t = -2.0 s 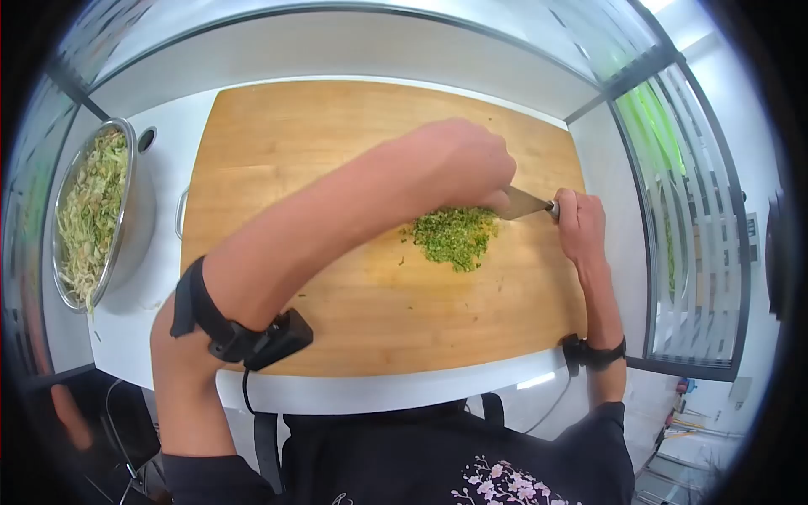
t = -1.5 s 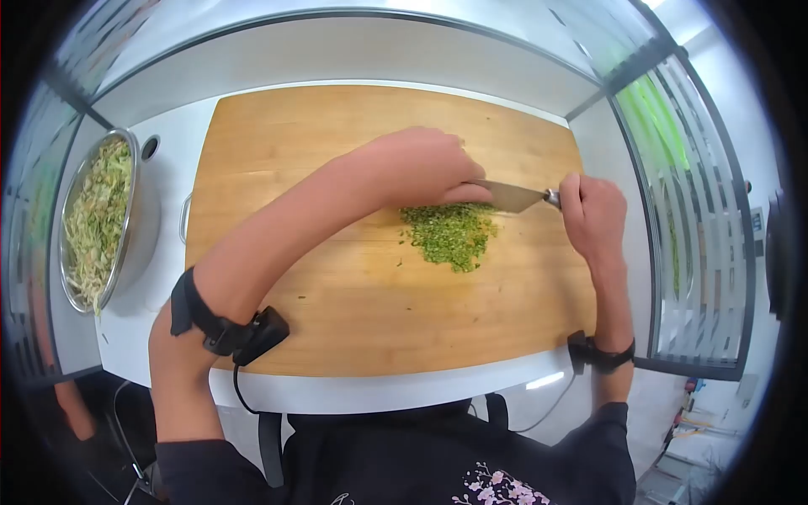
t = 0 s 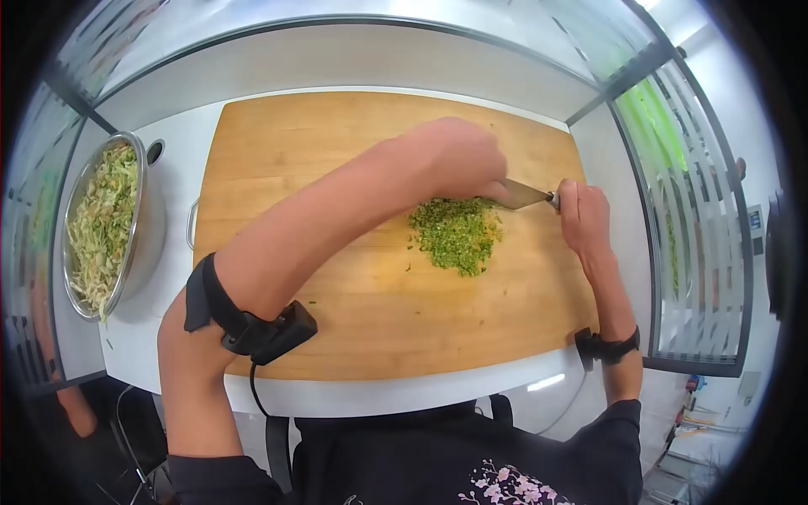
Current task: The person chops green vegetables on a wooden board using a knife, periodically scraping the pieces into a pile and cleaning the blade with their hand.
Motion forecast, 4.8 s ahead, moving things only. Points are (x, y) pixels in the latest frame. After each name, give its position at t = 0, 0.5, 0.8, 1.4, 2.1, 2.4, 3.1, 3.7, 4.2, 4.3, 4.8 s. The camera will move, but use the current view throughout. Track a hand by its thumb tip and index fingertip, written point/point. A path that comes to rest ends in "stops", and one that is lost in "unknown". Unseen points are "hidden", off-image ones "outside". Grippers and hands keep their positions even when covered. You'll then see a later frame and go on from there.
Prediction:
steel cleaver with red-brown handle: (514, 193) (510, 189) (509, 187) (511, 180) (509, 169) (506, 175) (504, 163) (505, 164) (505, 166) (506, 169) (499, 163)
left hand: (505, 196)/(471, 181) (503, 191)/(472, 179) (502, 189)/(471, 174) (506, 181)/(474, 169) (492, 173)/(465, 167) (504, 173)/(473, 164) (491, 165)/(463, 155) (500, 163)/(470, 151) (495, 165)/(461, 151) (496, 167)/(460, 149) (480, 162)/(452, 146)
right hand: (563, 181)/(562, 208) (566, 177)/(565, 202) (563, 173)/(563, 197) (562, 170)/(560, 194) (569, 153)/(572, 178) (563, 169)/(561, 189) (564, 153)/(566, 173) (563, 158)/(562, 180) (559, 154)/(558, 186) (557, 157)/(559, 195) (550, 154)/(551, 185)

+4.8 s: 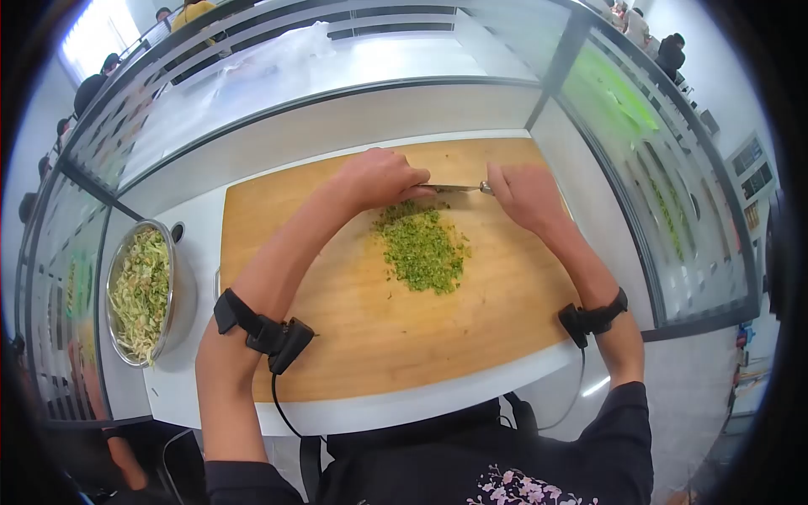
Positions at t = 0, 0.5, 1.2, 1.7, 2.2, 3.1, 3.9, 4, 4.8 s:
steel cleaver with red-brown handle: (448, 189) (455, 233) (457, 268) (456, 264) (457, 263) (456, 264) (454, 264) (454, 264) (459, 258)
pile of chopped green vegetables: (420, 246) (429, 263) (442, 252) stops
left hand: (430, 194)/(406, 187) (438, 241)/(405, 231) (438, 277)/(413, 268) (441, 270)/(410, 266) (438, 271)/(412, 264) (436, 272)/(408, 265) (436, 273)/(408, 265) (436, 273)/(408, 265) (447, 265)/(411, 258)
right hand: (491, 167)/(505, 193) (508, 204)/(522, 232) (510, 236)/(523, 263) (510, 228)/(523, 256) (510, 225)/(523, 251) (508, 231)/(522, 251) (506, 232)/(514, 247) (506, 233)/(513, 247) (511, 234)/(525, 252)

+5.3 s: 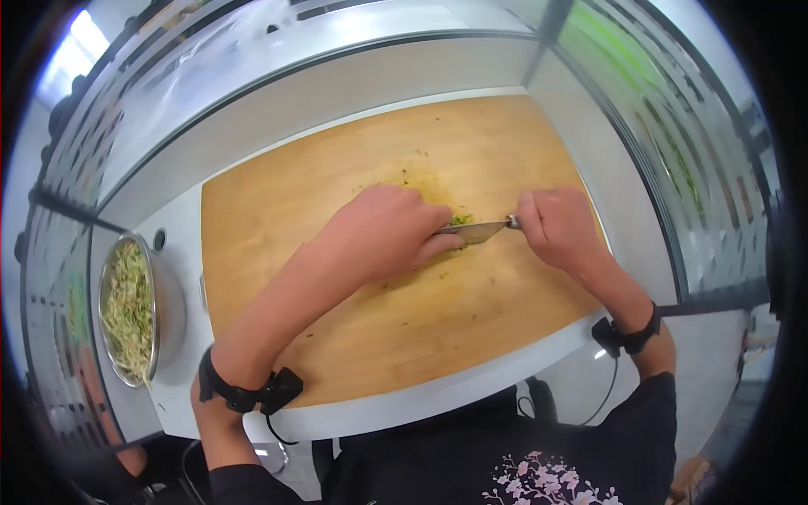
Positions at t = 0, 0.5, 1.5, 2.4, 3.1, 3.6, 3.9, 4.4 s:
steel cleaver with red-brown handle: (467, 234) (451, 230) (472, 223) (449, 217) (449, 208) (442, 205) (471, 212) (435, 194)
left hand: (450, 244)/(416, 237) (437, 243)/(402, 242) (453, 233)/(426, 230) (434, 231)/(406, 231) (430, 217)/(407, 218) (426, 215)/(399, 221) (451, 222)/(414, 222) (417, 207)/(395, 210)
right hand: (522, 199)/(533, 221) (516, 184)/(532, 211) (519, 185)/(531, 212) (507, 167)/(529, 196) (501, 157)/(518, 184) (502, 151)/(521, 182) (515, 174)/(523, 201) (489, 135)/(519, 165)

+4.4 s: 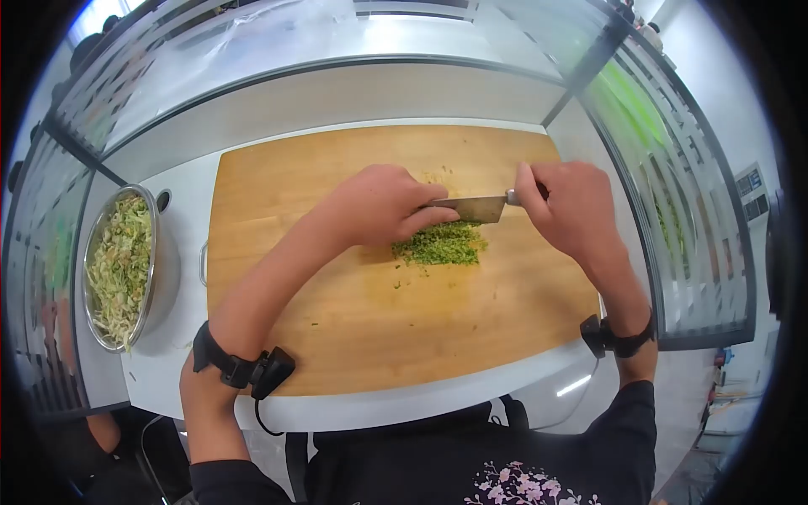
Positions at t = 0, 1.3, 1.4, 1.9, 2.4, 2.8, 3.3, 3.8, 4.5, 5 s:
steel cleaver with red-brown handle: (467, 210) (466, 203) (476, 206) (477, 202) (474, 197) (461, 187) (469, 189) (471, 194) (512, 182) (517, 183)
left hand: (450, 218)/(425, 217) (452, 207)/(428, 203) (462, 210)/(436, 203) (465, 206)/(437, 200) (460, 200)/(432, 195) (449, 190)/(428, 186) (456, 193)/(430, 190) (441, 142)/(450, 144) (426, 232)/(426, 226) (402, 209)/(416, 199)
right hand: (526, 168)/(543, 198) (515, 168)/(527, 192) (518, 181)/(524, 204) (517, 179)/(527, 204) (514, 172)/(523, 196) (512, 154)/(522, 180) (516, 160)/(521, 183) (548, 173)/(556, 203) (582, 206)/(580, 250) (567, 243)/(566, 259)

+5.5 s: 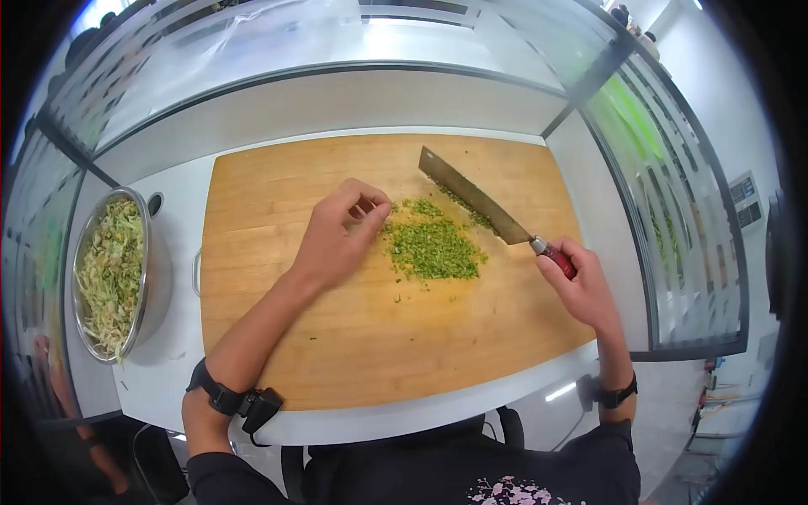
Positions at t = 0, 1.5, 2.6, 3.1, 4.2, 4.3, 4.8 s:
steel cleaver with red-brown handle: (480, 202) (401, 256) (426, 237) (436, 242) (487, 237) (473, 238) (477, 225)
pile of chopped green vegetables: (433, 245) (443, 249) (462, 249) (469, 250) (447, 246) (443, 246) (433, 245)
left hand: (384, 207)/(383, 209) (307, 178)/(341, 200) (300, 177)/(337, 195) (302, 178)/(337, 196) (361, 194)/(379, 191) stops
right hand: (540, 261)/(546, 261) (451, 340)/(446, 322) (473, 328)/(471, 301) (474, 325)/(476, 302) (510, 321)/(517, 296) (500, 325)/(509, 297) (507, 325)/(521, 291)

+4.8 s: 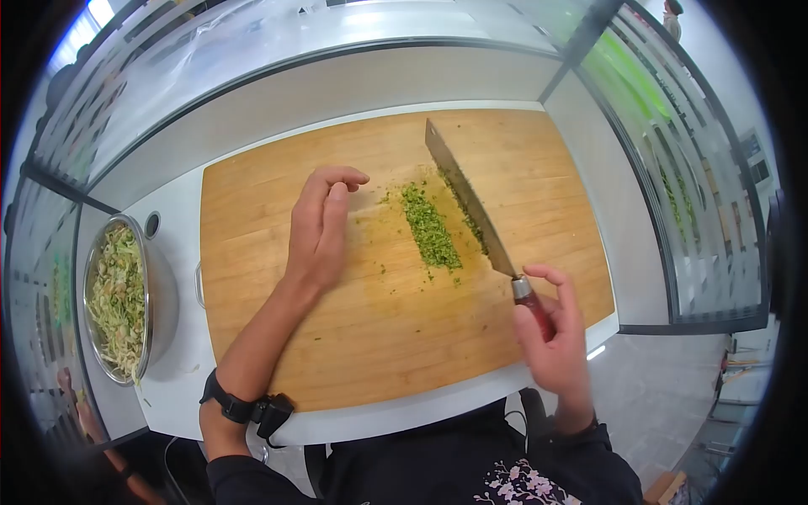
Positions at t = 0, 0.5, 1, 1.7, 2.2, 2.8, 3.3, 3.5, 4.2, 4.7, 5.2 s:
steel cleaver with red-brown handle: (473, 206) (461, 287) (453, 259) (477, 256) (494, 249) (464, 246) (484, 239) (504, 238) (471, 240) (486, 240) (476, 235)
pile of chopped green vegetables: (429, 230) (429, 230) (430, 224) (414, 199) stops
left hand: (338, 186)/(361, 181) (313, 176)/(331, 171) (391, 197)/(387, 193) (474, 265)/(427, 259) (489, 261)/(438, 254) (458, 260)/(416, 260) (470, 249)/(436, 247) (477, 248)/(446, 245) (455, 252)/(426, 255) (468, 249)/(438, 248) (463, 245)/(429, 244)
right hand: (514, 311)/(528, 273) (549, 329)/(541, 311) (543, 281)/(534, 269) (519, 242)/(531, 248) (534, 218)/(542, 251) (522, 206)/(547, 237) (528, 205)/(542, 237) (532, 211)/(542, 243) (521, 202)/(547, 232) (529, 207)/(543, 239) (522, 200)/(542, 228)

